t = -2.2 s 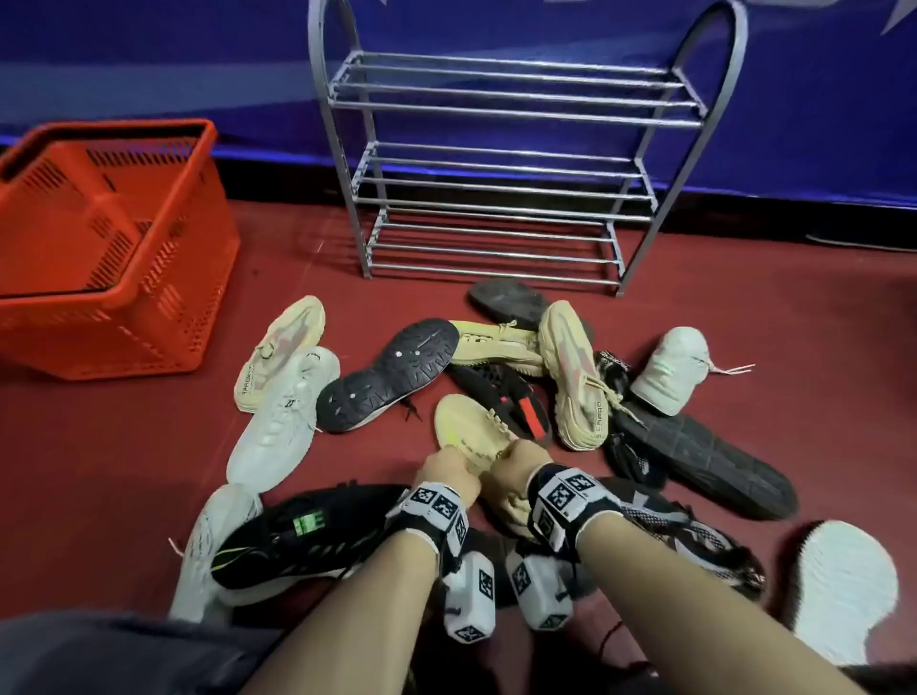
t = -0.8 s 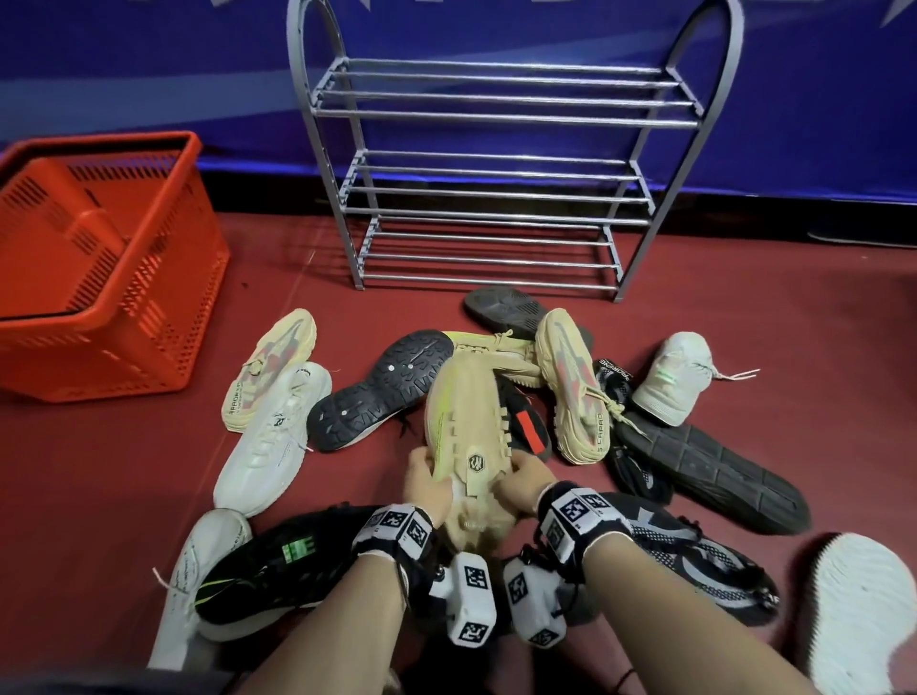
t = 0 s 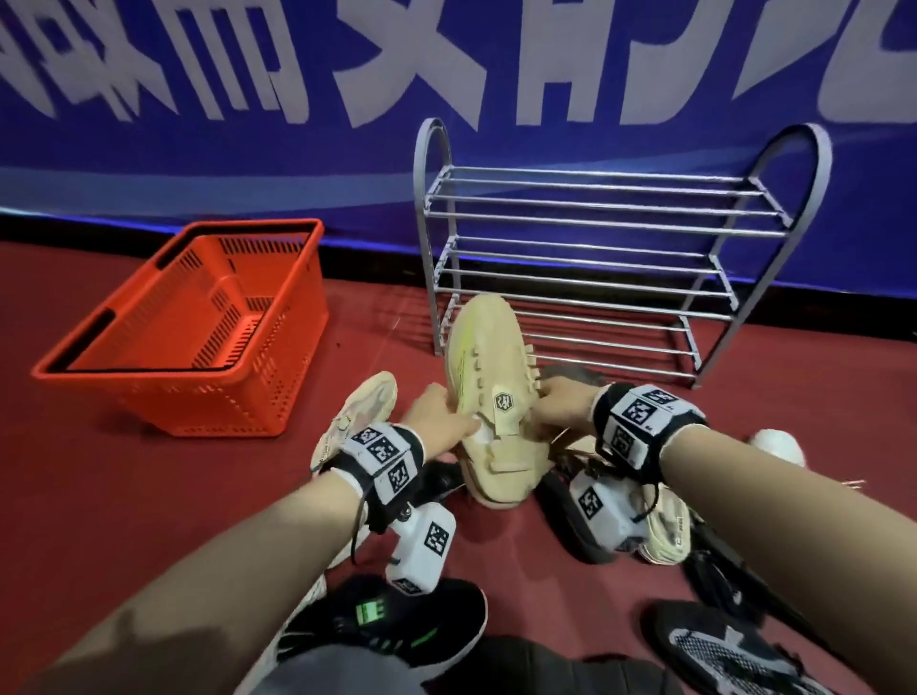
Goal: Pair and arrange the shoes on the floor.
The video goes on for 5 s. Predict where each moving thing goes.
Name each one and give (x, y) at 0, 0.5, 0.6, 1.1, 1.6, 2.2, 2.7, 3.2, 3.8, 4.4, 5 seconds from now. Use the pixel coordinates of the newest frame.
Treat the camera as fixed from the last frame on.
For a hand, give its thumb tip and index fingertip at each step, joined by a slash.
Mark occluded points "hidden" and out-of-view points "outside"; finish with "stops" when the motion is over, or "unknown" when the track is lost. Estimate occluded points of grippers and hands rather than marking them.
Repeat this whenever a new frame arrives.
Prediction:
yellow sneaker with tongue badge: (494, 398) (468, 423) (467, 429) (468, 442) (460, 453) (454, 420) (469, 399) (470, 407) (444, 458) (446, 449) (441, 450)
yellow sneaker with loose laces: (555, 432) (547, 428) (539, 429) (548, 432) (551, 433) (560, 409) (539, 398) (536, 404) (497, 459) stops
left hand: (479, 422)/(456, 405) (454, 436)/(437, 424) (453, 445)/(438, 433) (454, 458)/(441, 444) (446, 469)/(432, 455) (439, 445)/(429, 426) (451, 429)/(439, 401) (453, 429)/(442, 408) (435, 467)/(418, 454) (487, 487)/(456, 495) (477, 474)/(457, 483)
right hand: (540, 434)/(525, 429) (557, 434)/(570, 411) (552, 451)/(556, 418) (568, 454)/(573, 424) (556, 460)/(581, 420) (537, 424)/(570, 419) (546, 412)/(543, 407) (546, 411)/(536, 412) (502, 474)/(500, 476) (504, 491)/(496, 478) (498, 484)/(495, 468)

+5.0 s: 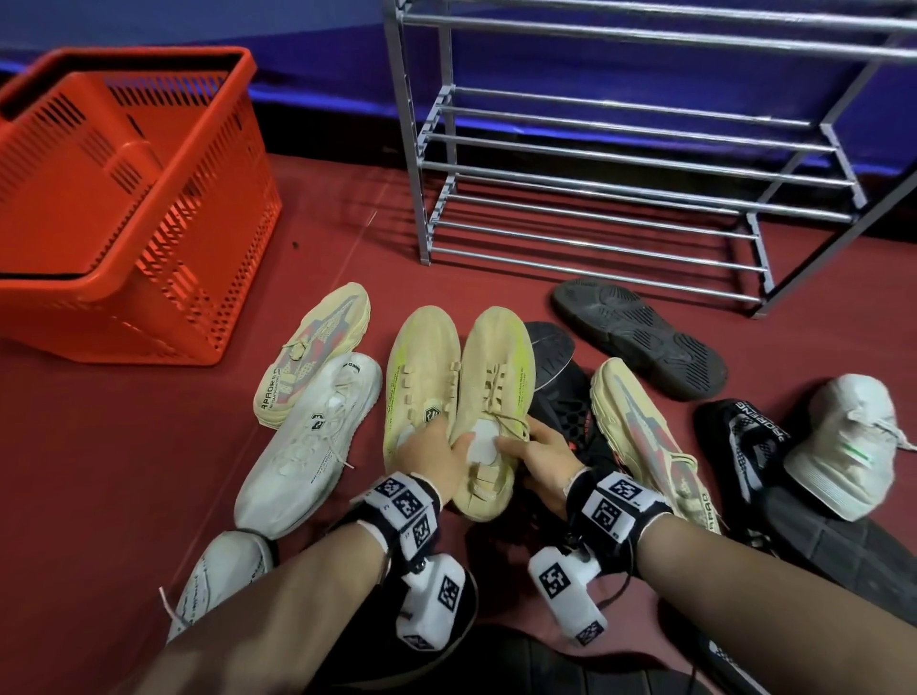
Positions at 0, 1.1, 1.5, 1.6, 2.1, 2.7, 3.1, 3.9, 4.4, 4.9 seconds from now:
yellow sneaker with tongue badge: (423, 394) (346, 311) (428, 302) (439, 305) (433, 321) (439, 334) stops
yellow sneaker with loose laces: (493, 407) (424, 319) (493, 326) (500, 331) (492, 337) stops
black sneaker with green stripes: (547, 353) (464, 453) (518, 470) (529, 457) (535, 446) (572, 583) (527, 690) (477, 676) outside outside
left hand: (470, 427)/(443, 435) (389, 339)/(379, 350) (455, 329)/(448, 332) (461, 334)/(458, 335) (465, 355)/(453, 339) (425, 432)/(418, 430) (495, 545)/(478, 540) (462, 560)/(433, 482) (458, 535)/(398, 447) (502, 528)/(474, 444)
right hand: (497, 440)/(493, 416) (493, 466)/(500, 466) (536, 518)/(544, 520) (539, 522)/(548, 523) (546, 533)/(548, 528) (533, 519)/(558, 521) (501, 552)/(499, 539) (517, 534)/(518, 525) (499, 513)/(479, 502) (577, 535)/(558, 518)

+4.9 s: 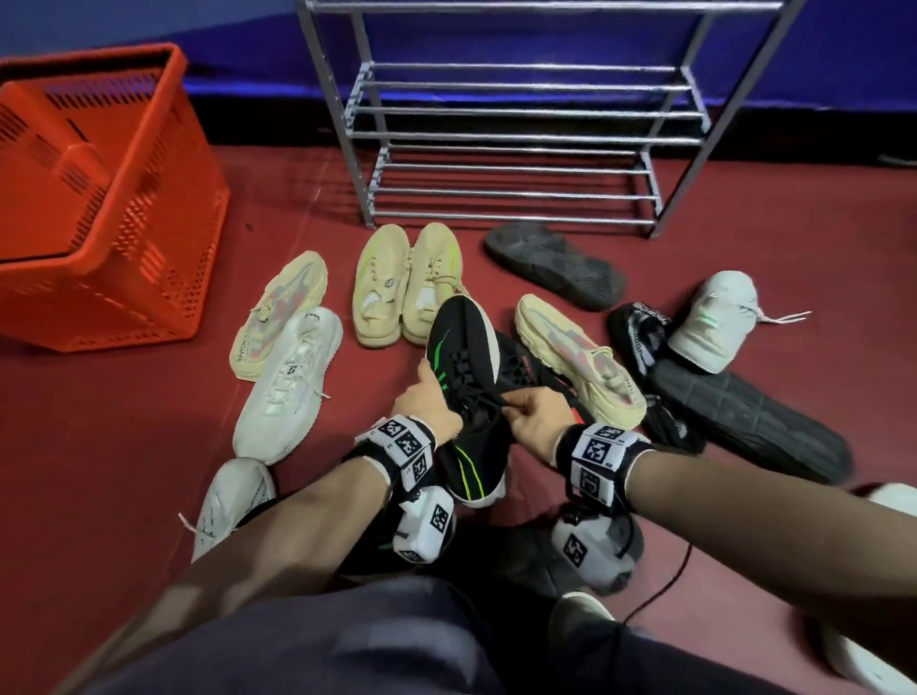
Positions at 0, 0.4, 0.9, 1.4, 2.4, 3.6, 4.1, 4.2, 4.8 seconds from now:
black sneaker with green stripes: (468, 397) (590, 353) (577, 353) (576, 354) (538, 352) (394, 294) (428, 346) (425, 345) (349, 401)
black sneaker with orange marks: (752, 421) (752, 421) (724, 411) (743, 404) (747, 377) stops
black sneaker with orange marks: (537, 559) (537, 559) (537, 559) (537, 559) (564, 540) (553, 416) (547, 449) (547, 474) (530, 414)
left hand: (450, 416)/(421, 360) (546, 347)/(543, 327) (536, 351)/(529, 338) (531, 353)/(527, 340) (494, 357)/(495, 339) (363, 319)/(353, 291) (387, 356)/(387, 325) (381, 357)/(381, 325) (339, 418)/(317, 399)
right hand: (506, 410)/(493, 403) (613, 376)/(605, 369) (716, 456)/(765, 420) (744, 412)/(765, 399) (593, 489)/(593, 454) (567, 388)/(540, 379) (564, 413)/(560, 417) (563, 431)/(571, 438) (567, 376)/(546, 384)

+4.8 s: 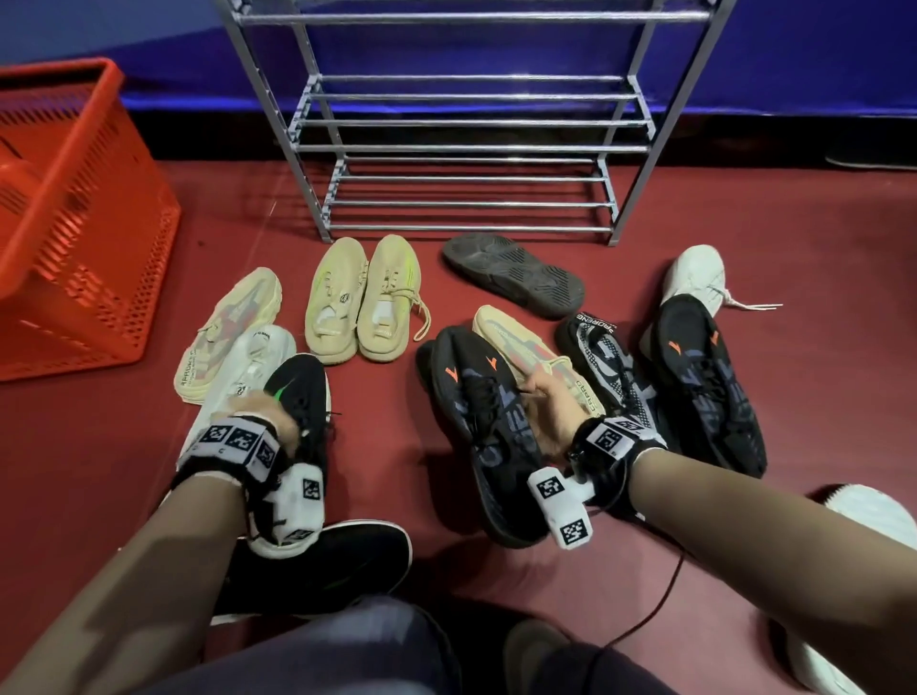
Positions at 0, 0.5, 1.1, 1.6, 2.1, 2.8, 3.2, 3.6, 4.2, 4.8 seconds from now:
black sneaker with orange marks: (706, 384) (706, 384) (699, 354) (692, 359) (568, 297) (505, 328) (497, 360) (493, 364) (482, 364) (480, 362)
black sneaker with orange marks: (487, 430) (484, 409) (560, 386) (558, 388) (533, 443) (566, 344) (566, 344) (551, 393) stops
left hand: (291, 440)/(269, 421) (490, 442)/(467, 355) (555, 400)/(532, 343) (548, 396)/(528, 346) (536, 407)/(520, 361) (500, 373)/(497, 364) (516, 415)/(505, 384) (509, 408)/(494, 393) (547, 404)/(487, 386) (528, 400)/(496, 384)
right hand: (524, 390)/(502, 399) (512, 412)/(494, 398) (661, 368)/(678, 359) (679, 393)/(694, 380) (566, 296)/(573, 314) (478, 370)/(488, 387) (561, 332)/(558, 325) (547, 382)/(590, 372) (562, 381)/(578, 376) (547, 376)/(579, 370)

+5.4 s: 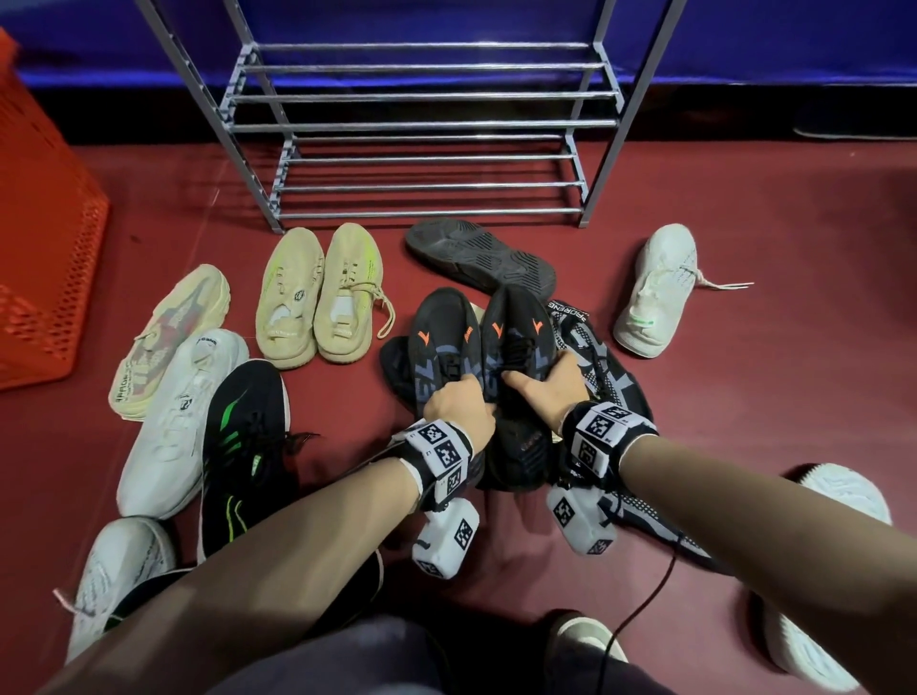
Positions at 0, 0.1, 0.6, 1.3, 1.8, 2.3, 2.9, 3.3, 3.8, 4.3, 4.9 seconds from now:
black sneaker with orange marks: (444, 361) (445, 360) (409, 348) (352, 284) (328, 277) (393, 269) (413, 278) (409, 290) stops
black sneaker with orange marks: (519, 381) (518, 381) (483, 368) (420, 289) (404, 277) (454, 288) (470, 293) stops
dark shoe with grey sole: (479, 258) (479, 258) (479, 258) (481, 253) (481, 347) (454, 423) (379, 429) stops
cream sneaker with pink and grey panels: (471, 326) (471, 326) (471, 326) (471, 326) (519, 444) (512, 508) (527, 529) stops
black sneaker with white mesh pattern: (599, 361) (599, 361) (599, 361) (599, 361) (621, 439) (571, 458) (606, 471) stops
left hand: (487, 402)/(466, 390) (486, 399)/(470, 393) (440, 379)/(437, 374) (382, 306)/(378, 303) (368, 295)/(361, 290) (422, 289)/(416, 287) (440, 296)/(430, 294) (392, 314)/(390, 308) (263, 409)/(258, 398) (102, 532)/(92, 526) (107, 592)/(96, 600)
right hand: (504, 370)/(544, 358) (500, 361)/(542, 357) (534, 303)/(529, 330) (501, 303)/(545, 254) (511, 392)/(522, 330) (475, 423)/(505, 401) (506, 343)/(514, 360) (493, 329)/(498, 341) (371, 351)/(374, 363) (294, 372)/(302, 386) (296, 387)/(303, 395)

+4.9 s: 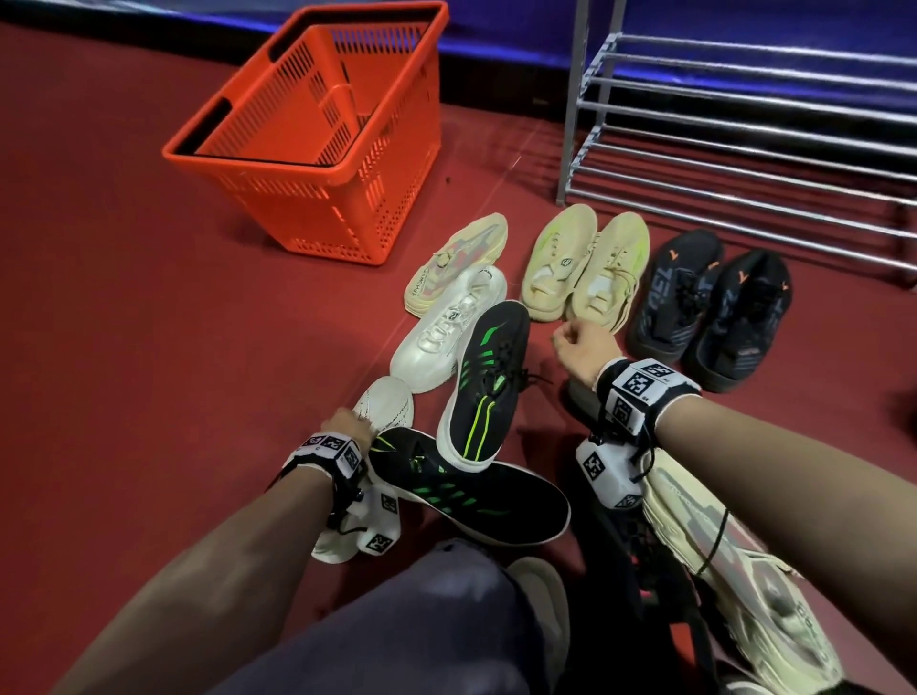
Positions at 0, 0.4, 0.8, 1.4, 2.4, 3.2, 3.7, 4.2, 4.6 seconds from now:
cream sneaker with pink and grey panels: (456, 261) (456, 261) (456, 261) (456, 261) (455, 261) (420, 255) (569, 234) (619, 392) (618, 390)
left hand: (367, 422)/(354, 425) (370, 421)/(352, 448) (377, 421)/(352, 442) (385, 383)/(360, 372) (413, 310)/(416, 288) (410, 287)/(397, 276) (533, 279)/(527, 274) (606, 454)/(608, 429) (615, 452)/(605, 418)
right hand: (559, 333)/(557, 344) (570, 344)/(567, 352) (557, 351)/(555, 355) (617, 338)/(616, 349) (532, 289)/(526, 301) (542, 323)/(540, 331) (637, 330)/(630, 346) (680, 399)/(699, 417) (664, 519)/(683, 493)

